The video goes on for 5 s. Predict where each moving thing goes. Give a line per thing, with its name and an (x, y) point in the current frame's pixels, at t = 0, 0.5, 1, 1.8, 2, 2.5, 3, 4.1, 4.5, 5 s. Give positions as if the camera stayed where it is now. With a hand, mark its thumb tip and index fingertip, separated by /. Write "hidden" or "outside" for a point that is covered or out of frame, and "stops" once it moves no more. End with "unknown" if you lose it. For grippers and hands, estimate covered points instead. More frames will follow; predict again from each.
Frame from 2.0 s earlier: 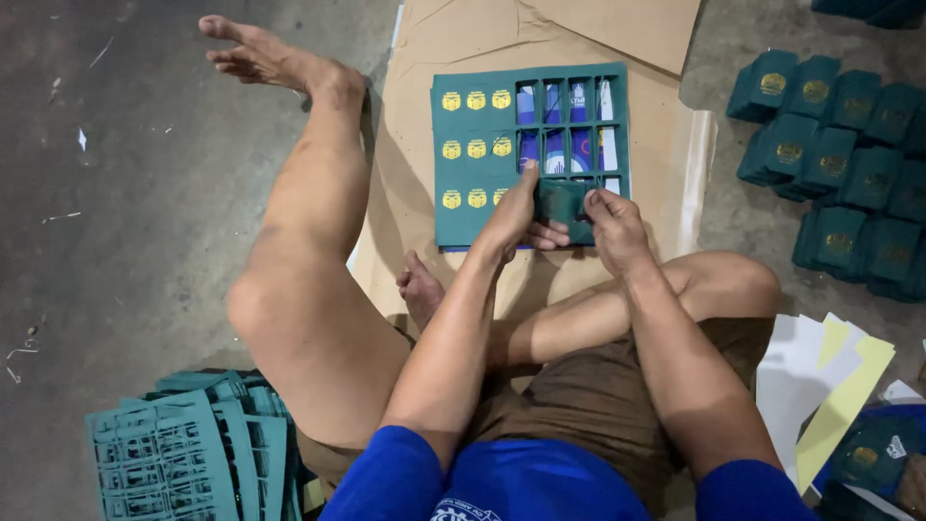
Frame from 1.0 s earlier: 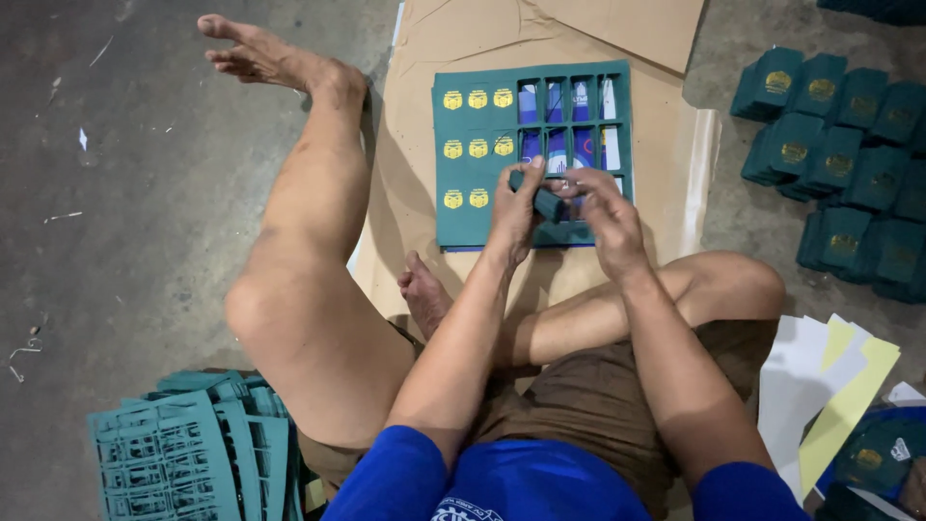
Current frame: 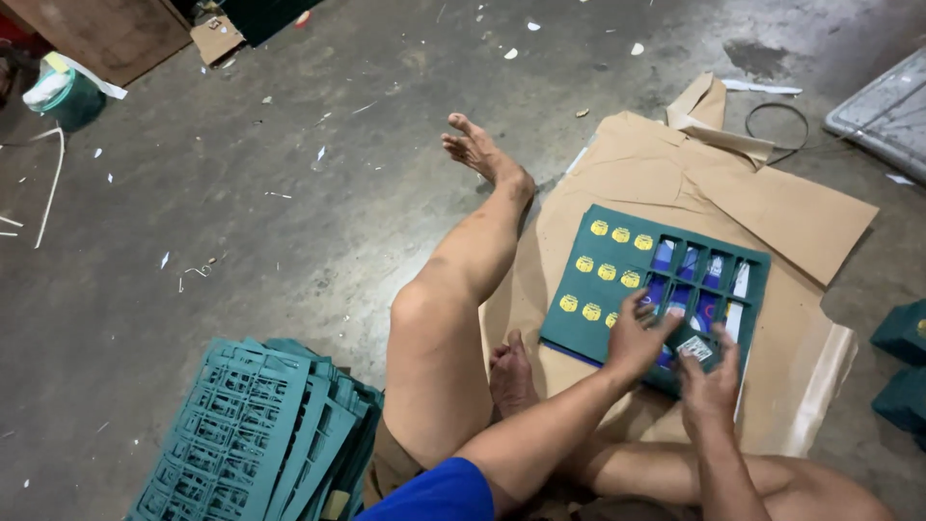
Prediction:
stack of green die-cut tags: (694, 347) (665, 339) (663, 349) (677, 368) (684, 368) (685, 371) (685, 375) (671, 373) stops
left hand: (688, 317)/(659, 282) (664, 306)/(663, 310) (663, 306)/(656, 321) (662, 322)/(664, 357) (666, 327)/(669, 360) (677, 341)/(678, 373) (678, 344)/(675, 377) (670, 341)/(669, 372) (665, 338)/(675, 371) (657, 334)/(666, 355)
right hand: (681, 351)/(696, 322) (659, 351)/(691, 320) (681, 353)/(683, 336) (714, 364)/(696, 357) (725, 365)/(702, 346) (735, 369)/(716, 359) (739, 374)/(716, 364) (732, 380)/(719, 371) (728, 380)/(713, 380) (727, 375)/(712, 377)

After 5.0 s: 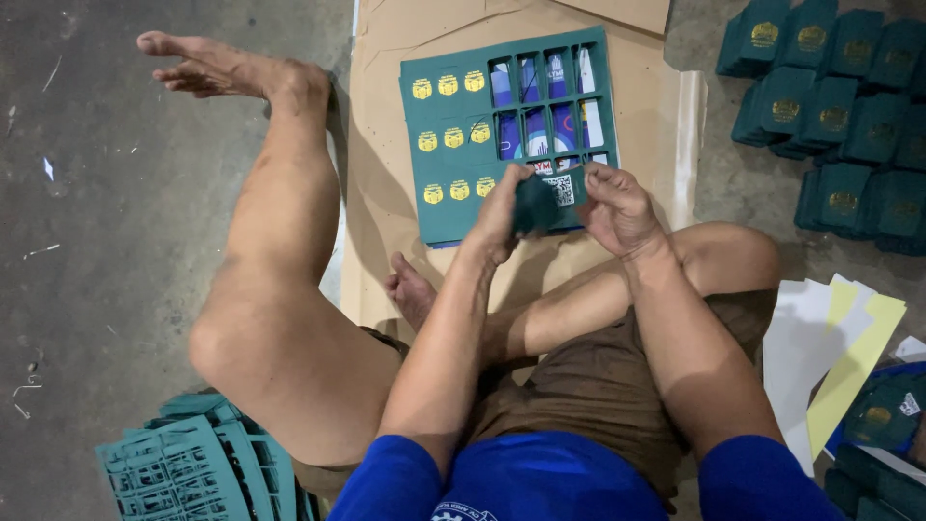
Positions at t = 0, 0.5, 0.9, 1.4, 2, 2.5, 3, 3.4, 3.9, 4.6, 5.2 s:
stack of green die-cut tags: (547, 200) (541, 205) (552, 203) (552, 205) (607, 199) (881, 188) (869, 192) (862, 193) (820, 171) hidden hidden
stack of green die-cut tags: hidden hidden hidden hidden hidden hidden hidden hidden (494, 193) (481, 184) (480, 181)
left hand: (520, 166)/(539, 182) (530, 164)/(528, 166) (550, 168)/(554, 173) (558, 179)/(561, 167) (614, 240)/(639, 186) (617, 211)/(597, 132) (613, 214)/(600, 143) (604, 209)/(599, 149) (419, 143)/(415, 134) (452, 153)/(450, 136) (450, 155)/(450, 137)
right hand: (593, 177)/(581, 187) (554, 209)/(551, 198) (546, 228)/(555, 217) (548, 222)/(555, 211) (596, 223)/(608, 204) (839, 198)/(895, 193) (832, 197)/(879, 190) (824, 206)/(871, 189) (789, 188)/(810, 168) (502, 187)/(524, 162) (511, 181)/(516, 177)

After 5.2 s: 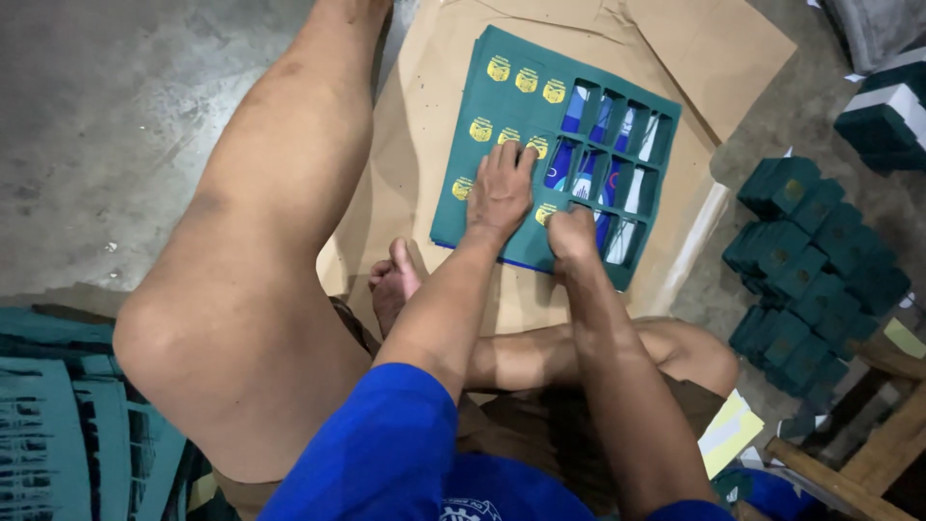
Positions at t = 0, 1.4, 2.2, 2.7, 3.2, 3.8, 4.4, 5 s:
stack of green die-cut tags: (546, 219) (551, 224) (554, 229) (552, 229) (556, 230) (541, 231) (559, 240) (560, 238)
stack of green die-cut sheets with yellow logos: (557, 159) (569, 158) (568, 164) (556, 167) (547, 168) stops
left hand: (523, 171)/(533, 153) (531, 173)/(541, 157) (528, 173)/(538, 158) (526, 174)/(534, 159) (552, 220)/(525, 206) (529, 228)/(501, 213) (550, 254)/(523, 198) (516, 270)/(495, 177)
right hand: (555, 221)/(553, 215) (570, 197)/(551, 197) (558, 206)/(549, 210) (551, 202)/(539, 205) (547, 191)/(532, 193) (544, 197)/(526, 205) (537, 204)/(523, 212) (541, 206)/(530, 206)

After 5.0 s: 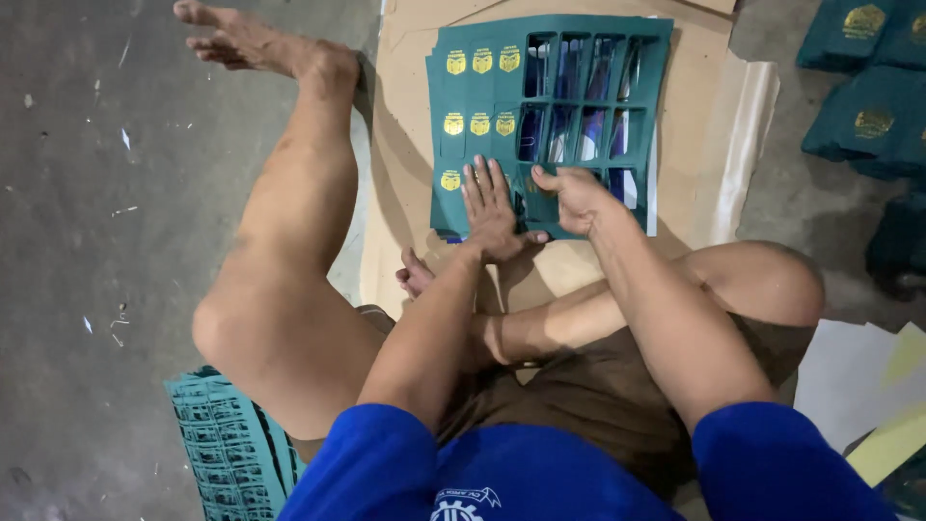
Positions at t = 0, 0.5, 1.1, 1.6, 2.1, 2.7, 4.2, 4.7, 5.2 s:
stack of green die-cut tags: (540, 192) (539, 189) (539, 185) (530, 190) (532, 192) (524, 189) (513, 182) (530, 183) (510, 186)
left hand: (548, 238)/(488, 163) (542, 244)/(485, 150) (525, 209)/(525, 213) (510, 211)/(515, 210) (529, 170)/(532, 190) (525, 186)/(504, 199) (514, 171)/(510, 182) (531, 166)/(529, 187) (511, 174)/(527, 188)
right hand: (535, 170)/(530, 174) (538, 157)/(528, 164) (551, 149)/(535, 152) (530, 166)/(525, 175) (527, 165)/(525, 175) (530, 165)/(527, 173) (546, 152)/(527, 163) (543, 154)/(529, 169) (550, 152)/(532, 166)

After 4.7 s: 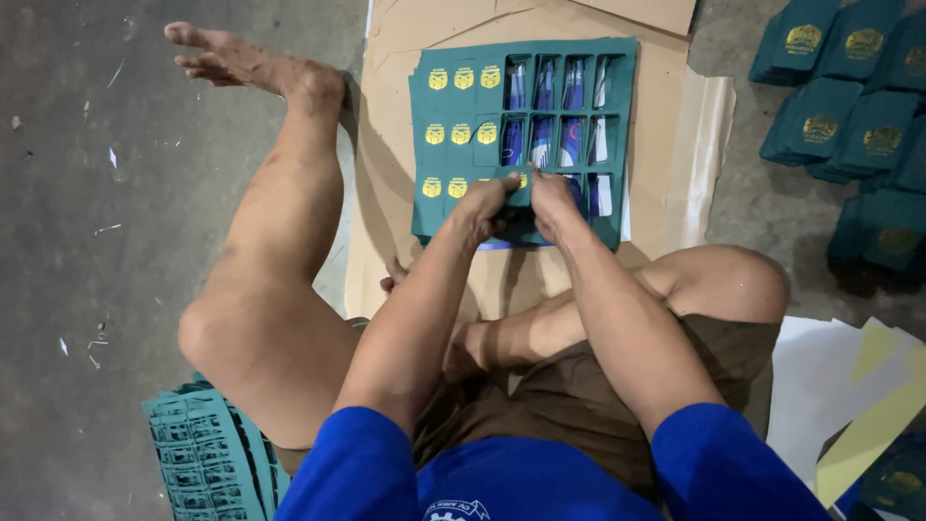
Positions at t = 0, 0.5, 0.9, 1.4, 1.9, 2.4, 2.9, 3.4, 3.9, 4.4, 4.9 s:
stack of green die-cut tags: (518, 190) (497, 192) (505, 188) (505, 190) (521, 160) (525, 163) (518, 165) (490, 133) (541, 158) (575, 106) (567, 113)
thin green scrap strip: hidden hidden hidden hidden hidden hidden (549, 149) (659, 85) (508, 265) stops
left hand: (518, 174)/(518, 194) (498, 180)/(514, 194) (502, 174)/(514, 187) (510, 187)/(514, 185) (527, 184)/(502, 150) (522, 177)/(508, 145) (517, 182)/(510, 148) (481, 141)/(480, 127) (539, 158)/(534, 145) (553, 75)/(545, 68) (552, 77)/(551, 84)
right hand: (530, 162)/(518, 176) (537, 160)/(520, 174) (520, 181)/(515, 186) (528, 180)/(531, 153) (528, 176)/(525, 146) (565, 133)/(557, 139) (556, 143)/(546, 142) (627, 98)/(619, 99) (561, 152)/(555, 120) (574, 112)/(596, 71) (558, 114)/(579, 75)

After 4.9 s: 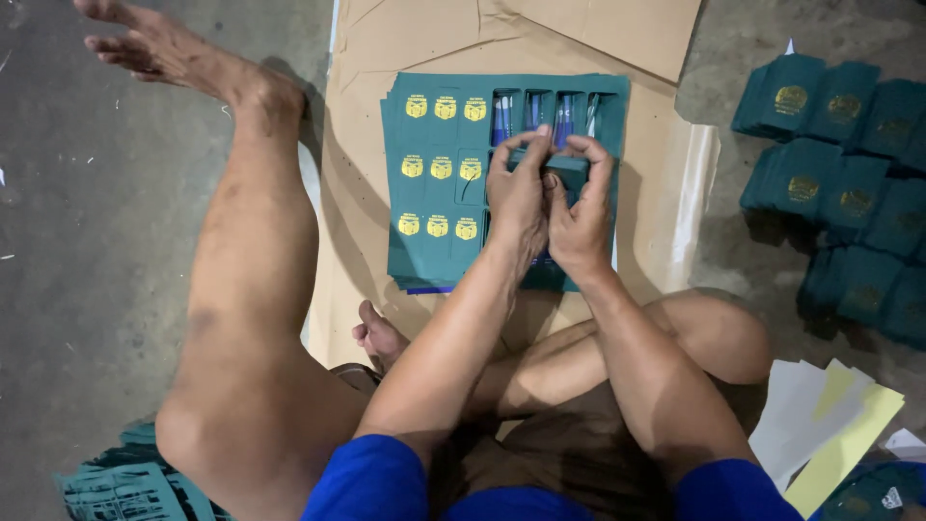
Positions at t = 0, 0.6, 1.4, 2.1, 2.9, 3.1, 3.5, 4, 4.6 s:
left hand: (541, 133)/(537, 136) (519, 134)/(537, 152) (535, 152)/(544, 195) (537, 155)/(554, 197) (516, 142)/(511, 120) (519, 137)/(520, 138) (526, 141)/(523, 151) (510, 141)/(525, 171) (511, 139)/(531, 168)
right hand: (550, 177)/(574, 141) (564, 174)/(564, 166) (606, 159)/(585, 168) (609, 156)/(582, 168) (571, 175)/(571, 150) (555, 174)/(580, 130) (536, 186)/(551, 155) (542, 182)/(553, 156) (562, 178)/(560, 163)

